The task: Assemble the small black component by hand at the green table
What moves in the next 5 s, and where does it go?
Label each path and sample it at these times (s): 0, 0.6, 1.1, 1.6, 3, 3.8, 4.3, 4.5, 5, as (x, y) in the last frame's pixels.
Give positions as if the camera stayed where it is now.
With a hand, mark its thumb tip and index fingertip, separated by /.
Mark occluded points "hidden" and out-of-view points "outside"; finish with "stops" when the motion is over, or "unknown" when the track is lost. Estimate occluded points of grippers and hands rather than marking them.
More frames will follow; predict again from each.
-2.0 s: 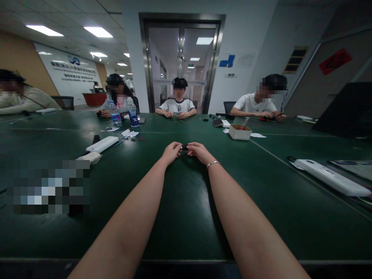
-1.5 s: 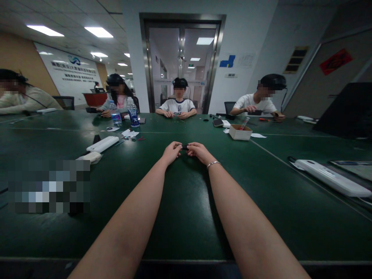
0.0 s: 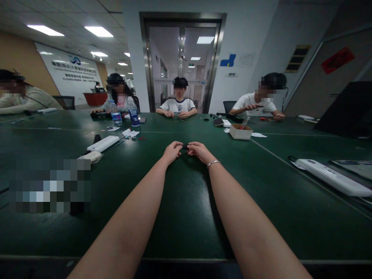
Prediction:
small black component with metal tip: (185, 146) (185, 146) (185, 146) (185, 147) (183, 149) (253, 173) (308, 191) (309, 191) (303, 193)
left hand: (181, 146)/(183, 145) (181, 146)/(183, 145) (180, 145)/(183, 145) (180, 144)/(182, 147) (183, 144)/(180, 152) (102, 168)/(106, 166) (72, 203)/(82, 193) (84, 198)/(88, 201) (146, 185)/(149, 188)
right hand: (187, 147)/(187, 145) (187, 147)/(187, 145) (187, 147)/(187, 145) (187, 147)/(188, 145) (178, 158)/(180, 153) (253, 170)/(250, 169) (298, 193)/(297, 186) (298, 189)/(303, 190) (304, 191)/(295, 185)

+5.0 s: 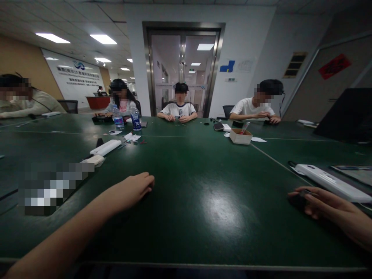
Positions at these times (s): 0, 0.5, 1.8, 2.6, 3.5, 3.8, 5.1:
small black component with metal tip: (301, 198) (306, 200) (313, 202) stops
left hand: (148, 190)/(150, 193) (176, 168)/(181, 168) (182, 150)/(183, 150) (175, 146)/(178, 147) (176, 144)/(180, 150) (178, 146)/(179, 148) (183, 149)/(182, 149)
right hand: (302, 197)/(294, 191) (298, 201)/(295, 197) (320, 175)/(327, 158) (178, 151)/(180, 147) (184, 150)/(185, 149) (184, 151)/(185, 149) (187, 151)/(186, 148)

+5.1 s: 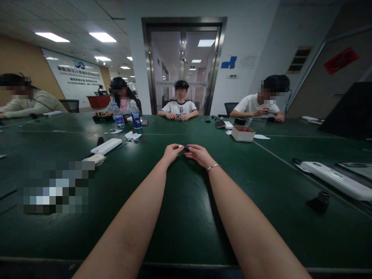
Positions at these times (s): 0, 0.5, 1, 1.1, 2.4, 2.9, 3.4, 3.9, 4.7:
left hand: (184, 147)/(183, 147) (183, 144)/(181, 155) (181, 143)/(180, 155) (182, 144)/(180, 156) (180, 143)/(179, 154) (180, 144)/(179, 154) (181, 143)/(180, 153) (182, 143)/(181, 150) (182, 149)/(183, 145)

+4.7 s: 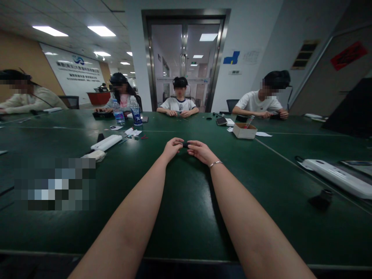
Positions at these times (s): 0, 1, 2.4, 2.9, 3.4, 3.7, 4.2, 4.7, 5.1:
left hand: (183, 146)/(184, 142) (181, 145)/(183, 142) (188, 150)/(189, 150) (188, 151)/(188, 150) (188, 147)/(187, 148) (189, 148)/(188, 149) (189, 148)/(189, 148) (188, 146)/(188, 145) (182, 143)/(184, 148)

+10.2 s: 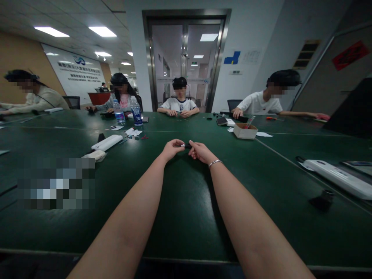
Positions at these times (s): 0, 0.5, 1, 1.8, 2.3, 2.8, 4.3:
left hand: (185, 150)/(184, 145) (185, 151)/(184, 146) (186, 148)/(184, 145) (183, 142)/(181, 153) (182, 143)/(181, 153) (183, 146)/(183, 146) (185, 148)/(186, 148)

